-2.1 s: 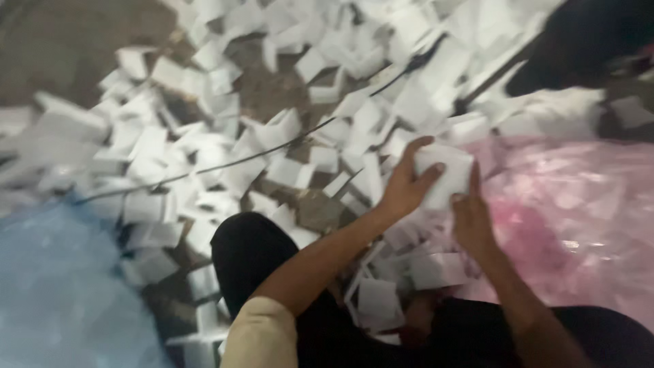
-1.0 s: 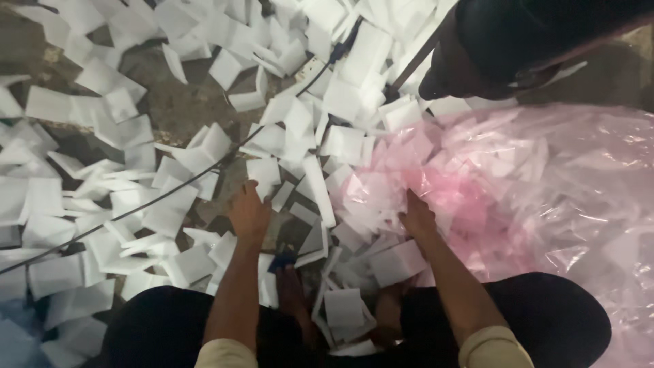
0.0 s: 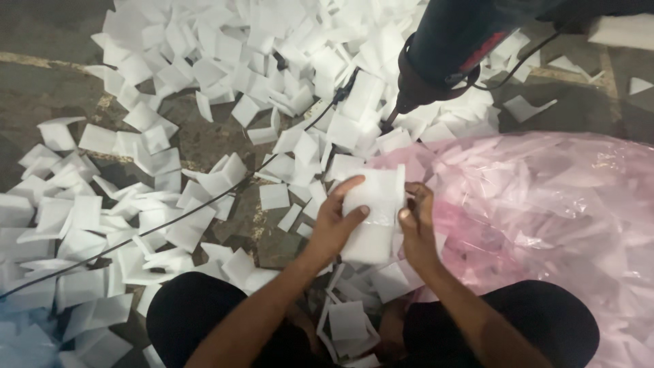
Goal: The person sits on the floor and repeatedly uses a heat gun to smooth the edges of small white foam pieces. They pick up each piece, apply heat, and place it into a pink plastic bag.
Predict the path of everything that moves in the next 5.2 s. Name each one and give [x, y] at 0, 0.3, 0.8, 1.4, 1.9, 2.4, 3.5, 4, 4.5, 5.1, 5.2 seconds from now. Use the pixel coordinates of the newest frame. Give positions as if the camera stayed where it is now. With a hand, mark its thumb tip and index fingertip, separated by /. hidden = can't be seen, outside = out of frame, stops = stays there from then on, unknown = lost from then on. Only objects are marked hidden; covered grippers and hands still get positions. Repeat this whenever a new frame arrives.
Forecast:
folded white foam piece: [371, 215] [369, 200] [370, 167] [373, 177] [382, 189] [368, 175] [382, 183] [390, 224] [390, 164] [380, 209] [380, 215]
flat white foam triangle: [402, 189] [396, 184] [403, 149] hidden hidden [400, 183] hidden hidden hidden hidden hidden
left hand: [369, 212]/[363, 180] [377, 213]/[361, 179] [376, 154]/[367, 129] [382, 184]/[374, 147] [383, 222]/[360, 163] [374, 176]/[358, 141] [381, 189]/[370, 150] [385, 212]/[392, 193] [383, 149]/[386, 141] [385, 192]/[381, 182] [384, 200]/[378, 190]
right hand: [403, 207]/[407, 185] [406, 210]/[401, 179] [421, 154]/[390, 150] [403, 187]/[408, 155] [394, 219]/[414, 177] [408, 187]/[398, 163] [393, 221]/[412, 178] [403, 207]/[395, 177] [414, 147]/[391, 137] [400, 193]/[395, 168] [401, 201]/[398, 174]

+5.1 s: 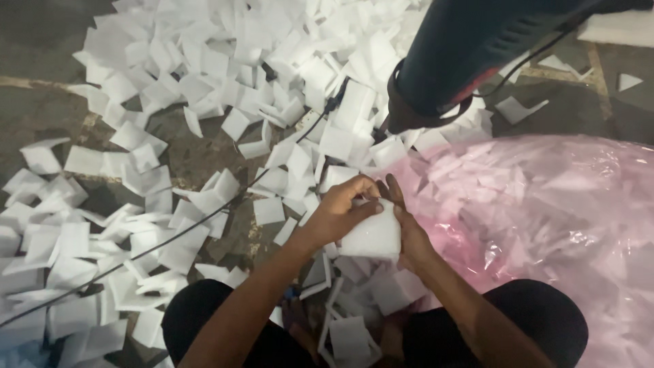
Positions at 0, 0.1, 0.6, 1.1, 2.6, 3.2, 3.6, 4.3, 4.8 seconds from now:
black power cable: [194, 225] [194, 225] [194, 225] [194, 225] [194, 225] [187, 239] [150, 181] [191, 199] [191, 199]
left hand: [379, 207]/[374, 197] [377, 216]/[372, 205] [314, 206]/[311, 179] [211, 278]/[205, 261] [303, 248]/[297, 233] [212, 238]/[212, 240] [192, 191]/[174, 179] [282, 251]/[287, 221] [345, 223]/[347, 195]
right hand: [394, 206]/[389, 179] [396, 214]/[392, 185] [563, 196]/[559, 183] [377, 255]/[391, 240] [392, 260]/[404, 264] [395, 264]/[403, 248] [393, 264]/[400, 258] [424, 281]/[406, 267] [401, 273]/[388, 251]

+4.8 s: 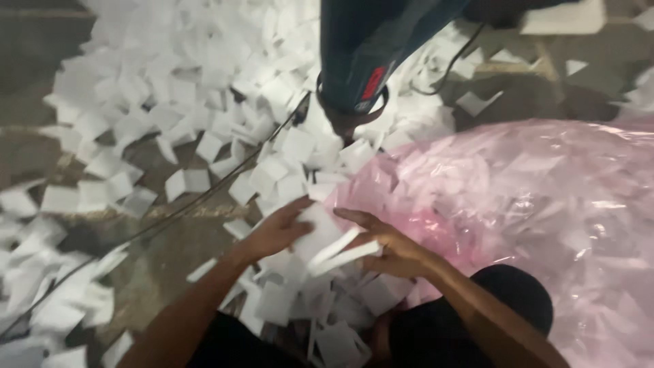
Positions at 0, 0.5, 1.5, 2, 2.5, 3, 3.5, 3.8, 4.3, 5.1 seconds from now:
folded white foam piece: [319, 233] [359, 198] [334, 224] [329, 176] [331, 207] [329, 201] [327, 167] [317, 139] [334, 206] hidden
flat white foam triangle: [347, 256] [396, 213] [360, 198] [351, 157] [352, 160] [352, 164] [352, 168] hidden hidden hidden
left hand: [309, 224]/[310, 199] [343, 221]/[333, 176] [334, 221]/[322, 193] [324, 162]/[317, 144] [339, 234]/[325, 192] [333, 210]/[307, 171] [324, 155]/[308, 138] [316, 127]/[301, 113] [339, 195]/[323, 172] [301, 244]/[304, 241]
right hand: [358, 261]/[345, 243] [402, 216]/[394, 206] [377, 210]/[353, 205] [364, 156]/[342, 155] [352, 227]/[361, 186] [351, 222]/[361, 181] [363, 165]/[345, 159] [355, 136]/[336, 141] [352, 219]/[366, 181] [383, 251]/[376, 231]

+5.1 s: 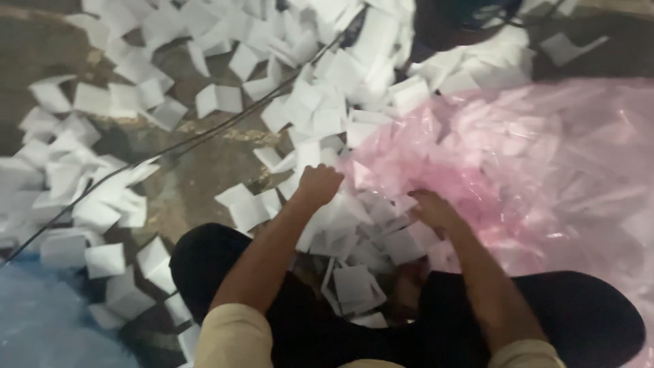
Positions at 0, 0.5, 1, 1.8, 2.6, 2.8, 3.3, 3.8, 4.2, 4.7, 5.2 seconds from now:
folded white foam piece: hidden [323, 175] [383, 166] [384, 160] [384, 118] [383, 138] [385, 145] [378, 141] [385, 82] [381, 153] hidden
flat white foam triangle: hidden [400, 204] [442, 164] [418, 150] [416, 102] [415, 109] [414, 126] [412, 143] [417, 101] hidden hidden
left hand: [331, 187]/[334, 183] [330, 199]/[333, 193] [365, 158]/[361, 115] [392, 175]/[373, 127] [392, 99]/[379, 68] [386, 145]/[368, 98] [383, 172]/[364, 113] [384, 126]/[368, 91] [389, 65]/[370, 41] [389, 139]/[375, 108] [352, 192]/[348, 172]
right hand: [415, 208]/[412, 186] [404, 203]/[401, 193] [454, 163]/[456, 140] [429, 171]/[427, 137] [432, 101]/[414, 87] [412, 145]/[418, 112] [398, 181]/[425, 134] [425, 143]/[412, 123] [432, 85]/[406, 80] [398, 169]/[421, 130] [608, 142]/[586, 135]

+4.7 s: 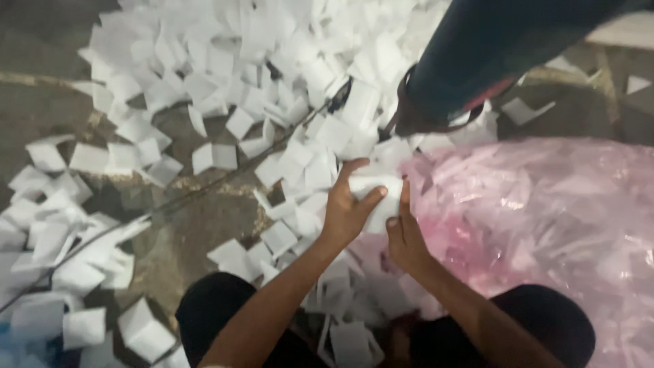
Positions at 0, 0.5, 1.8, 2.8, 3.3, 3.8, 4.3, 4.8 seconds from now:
folded white foam piece: hidden hidden [376, 193] [373, 180] [378, 183] [385, 198] [374, 195] [373, 129]
flat white foam triangle: hidden hidden [430, 191] [404, 157] [405, 170] [405, 184] [405, 199] [407, 146]
left hand: [384, 188]/[369, 160] [346, 235]/[340, 216] [368, 203]/[366, 191] [379, 169]/[368, 143] [385, 189]/[366, 151] [390, 233]/[370, 171] [380, 184]/[362, 160] [378, 117]/[361, 105]
right hand: [392, 213]/[409, 177] [567, 183]/[548, 177] [428, 209]/[430, 184] [422, 164]/[393, 159] [409, 186]/[408, 156] [397, 234]/[420, 182] [415, 198]/[403, 170] [418, 126]/[391, 127]

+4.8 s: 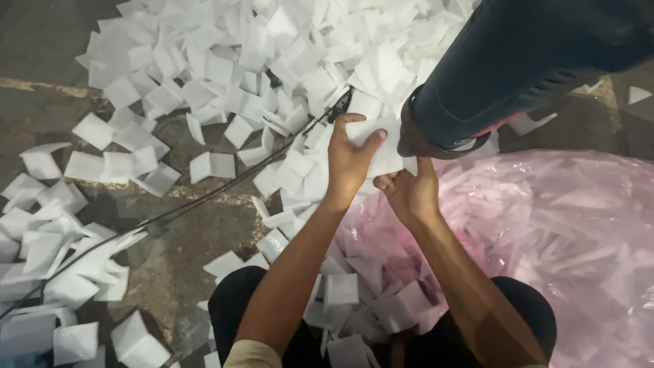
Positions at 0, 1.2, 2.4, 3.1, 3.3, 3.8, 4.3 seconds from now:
folded white foam piece: hidden [344, 279] [383, 233] [380, 218] [376, 199] [381, 202] [379, 218]
flat white foam triangle: hidden hidden [433, 220] [410, 194] [408, 177] hidden hidden
left hand: [382, 135]/[364, 122] [338, 283]/[346, 257] [380, 230]/[384, 212] [382, 208]/[374, 185] [380, 183]/[372, 163] [384, 197]/[372, 167] [384, 253]/[369, 196]
right hand: [421, 144]/[394, 145] [434, 225]/[431, 218] [445, 226]/[446, 203] [426, 212]/[404, 188] [422, 189]/[398, 175] [411, 198]/[407, 170] [392, 252]/[415, 201]

